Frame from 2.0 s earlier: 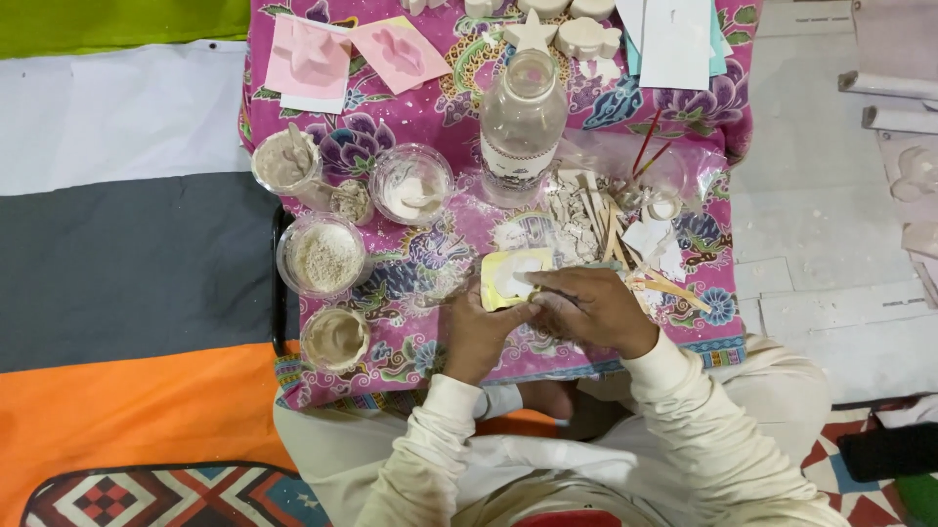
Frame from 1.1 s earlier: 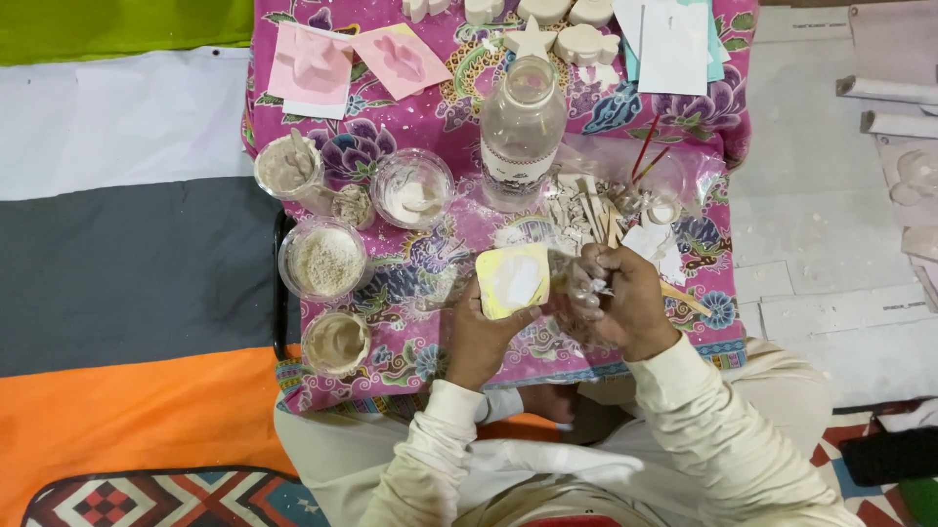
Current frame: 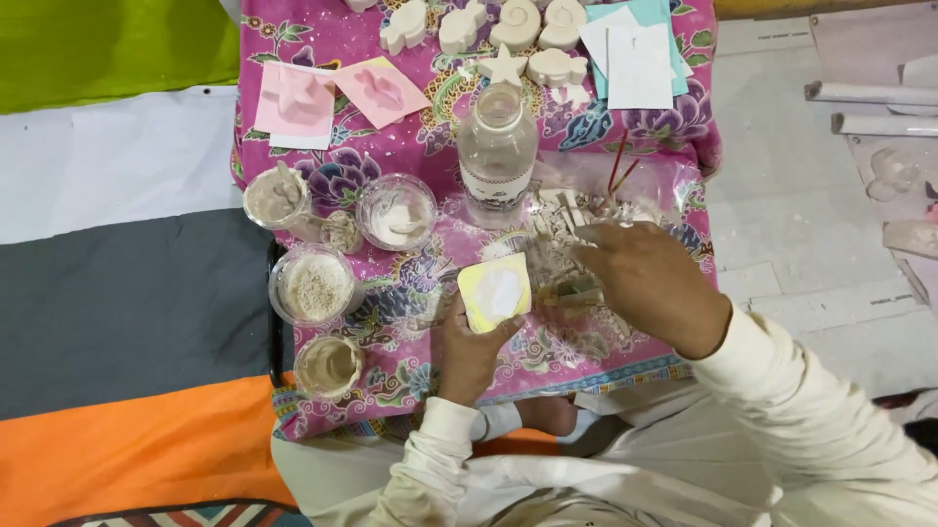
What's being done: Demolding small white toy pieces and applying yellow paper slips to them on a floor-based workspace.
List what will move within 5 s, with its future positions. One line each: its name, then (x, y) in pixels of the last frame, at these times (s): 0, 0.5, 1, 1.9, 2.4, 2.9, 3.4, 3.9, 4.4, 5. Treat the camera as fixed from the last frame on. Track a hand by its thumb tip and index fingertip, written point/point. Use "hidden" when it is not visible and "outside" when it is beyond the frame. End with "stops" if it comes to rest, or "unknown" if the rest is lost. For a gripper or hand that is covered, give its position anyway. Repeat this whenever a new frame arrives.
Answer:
yellow silicone mold with white plaster piece: (495, 291) (503, 292) (502, 299) (498, 294) (500, 293) (505, 293) (504, 296) (516, 296) stops
left hand: (520, 321)/(482, 285) (513, 325)/(499, 295) (527, 329)/(501, 295) (511, 317)/(493, 296) (525, 318)/(494, 293) (530, 320)/(496, 290) (527, 326)/(504, 294) (530, 335)/(512, 303) (542, 343)/(522, 304) (540, 335)/(516, 296)
right hand: (611, 261)/(574, 250) (490, 321)/(521, 255) (532, 265)/(523, 275) (509, 315)/(507, 308) (557, 277)/(563, 274) (557, 284)/(553, 279) (533, 295)/(525, 274) (519, 318)/(548, 241) (529, 314)/(531, 272) (551, 280)/(538, 289)

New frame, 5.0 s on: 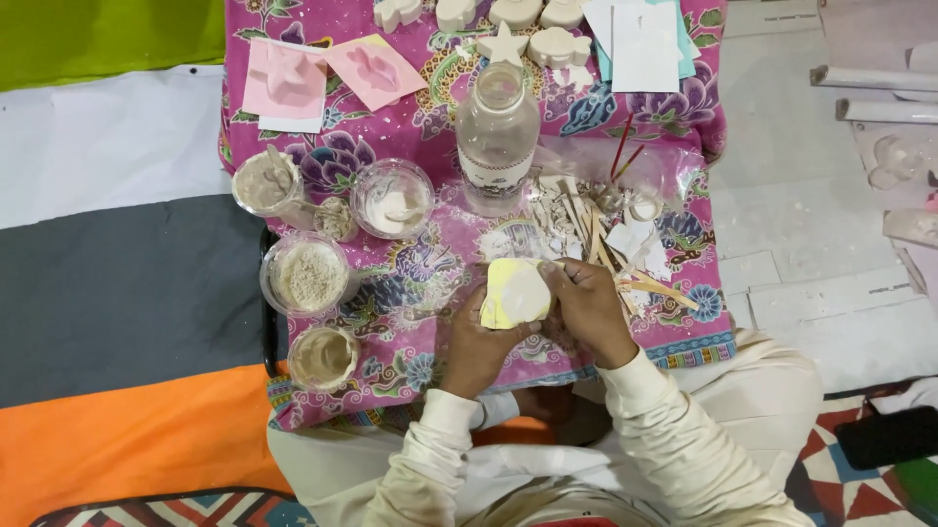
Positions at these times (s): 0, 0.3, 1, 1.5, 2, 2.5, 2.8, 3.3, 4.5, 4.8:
yellow silicone mold with white plaster piece: (516, 293) (514, 297) (517, 295) (519, 290) (518, 295) (511, 293) (515, 291) (507, 280) (533, 276) (540, 293)
left hand: (538, 331)/(514, 290) (537, 335)/(513, 292) (537, 336)/(517, 295) (533, 329)/(520, 290) (526, 337)/(523, 300) (527, 337)/(515, 298) (523, 335)/(515, 291) (499, 310)/(487, 280) (533, 299)/(517, 277) (529, 295)/(529, 291)
right hand: (550, 274)/(536, 283) (540, 279)/(539, 285) (525, 283)/(535, 263) (513, 298)/(530, 247) (508, 304)/(527, 273) (526, 269)/(524, 268) (499, 310)/(524, 259) (557, 261)/(535, 278) (555, 261)/(547, 292) (542, 276)/(551, 288)

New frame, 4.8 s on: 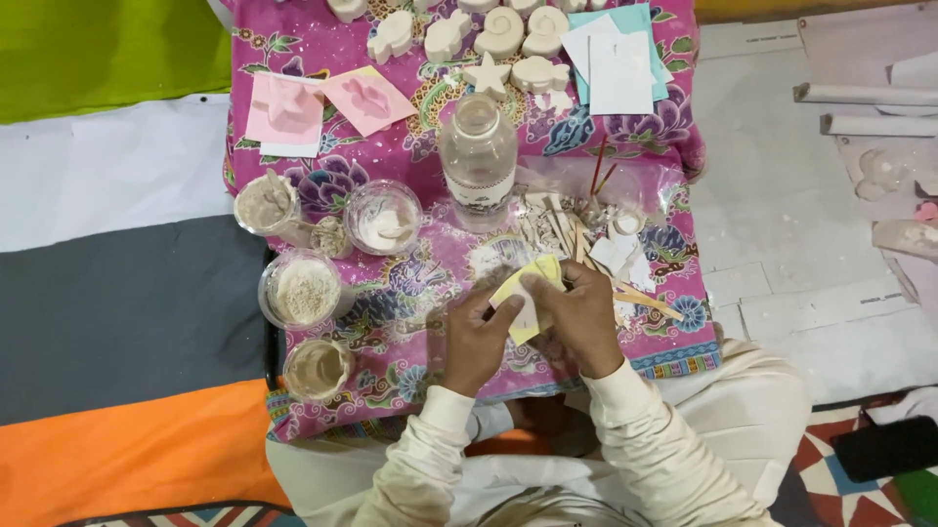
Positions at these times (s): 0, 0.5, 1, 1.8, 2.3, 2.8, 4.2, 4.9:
yellow silicone mold with white plaster piece: (528, 297) (516, 304) (514, 304) (514, 313) (507, 304) (507, 307) (506, 326) (496, 317)
left hand: (518, 299)/(518, 295) (484, 284)/(500, 302) (489, 282)/(484, 285) (487, 291)/(488, 293) (472, 296)/(475, 290) (474, 301)/(476, 293) (502, 316)/(481, 294) (482, 311)/(477, 300)
right hand: (529, 280)/(539, 293) (545, 258)/(530, 259) (525, 286)/(525, 272) (535, 283)/(527, 237) (509, 356)/(508, 275) (525, 333)/(533, 257) (521, 302)/(521, 313) (548, 279)/(523, 300)

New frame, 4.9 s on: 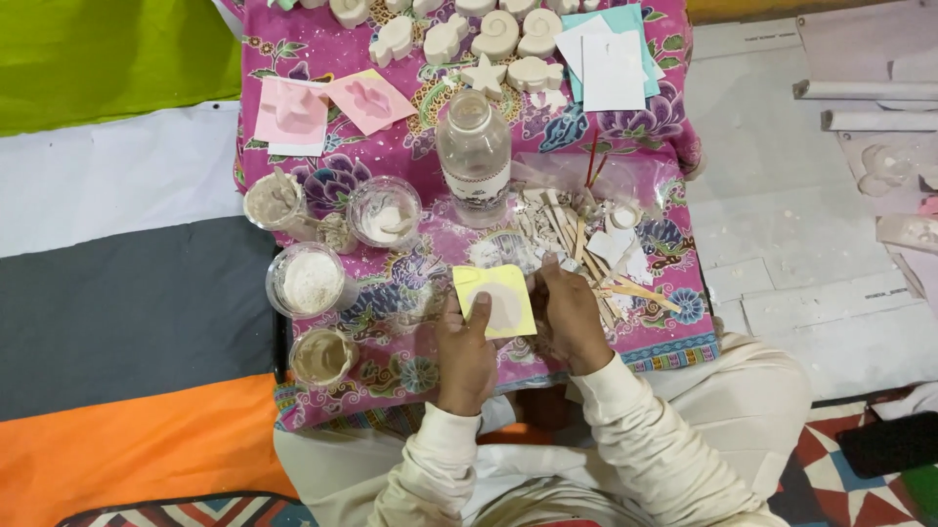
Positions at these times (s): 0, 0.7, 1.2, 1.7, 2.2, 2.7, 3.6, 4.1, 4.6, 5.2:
yellow silicone mold with white plaster piece: (495, 302) (497, 309) (481, 289) (497, 292) (491, 287) (497, 279) (501, 285) (505, 294) (509, 303) (511, 307)
left hand: (482, 295)/(478, 286) (490, 293)/(479, 285) (449, 282)/(460, 272) (482, 294)/(482, 284) (467, 290)/(475, 281) (457, 292)/(478, 274) (471, 295)/(483, 286) (510, 305)/(499, 294) (469, 296)/(489, 296) (508, 310)/(512, 292)
right hand: (545, 263)/(522, 284) (516, 295)/(518, 303) (514, 302)/(513, 272) (561, 264)/(532, 261) (540, 275)/(523, 271) (542, 271)/(545, 281) (512, 300)/(532, 252) (549, 260)/(536, 299) (507, 326)/(526, 254) (530, 275)/(522, 264)

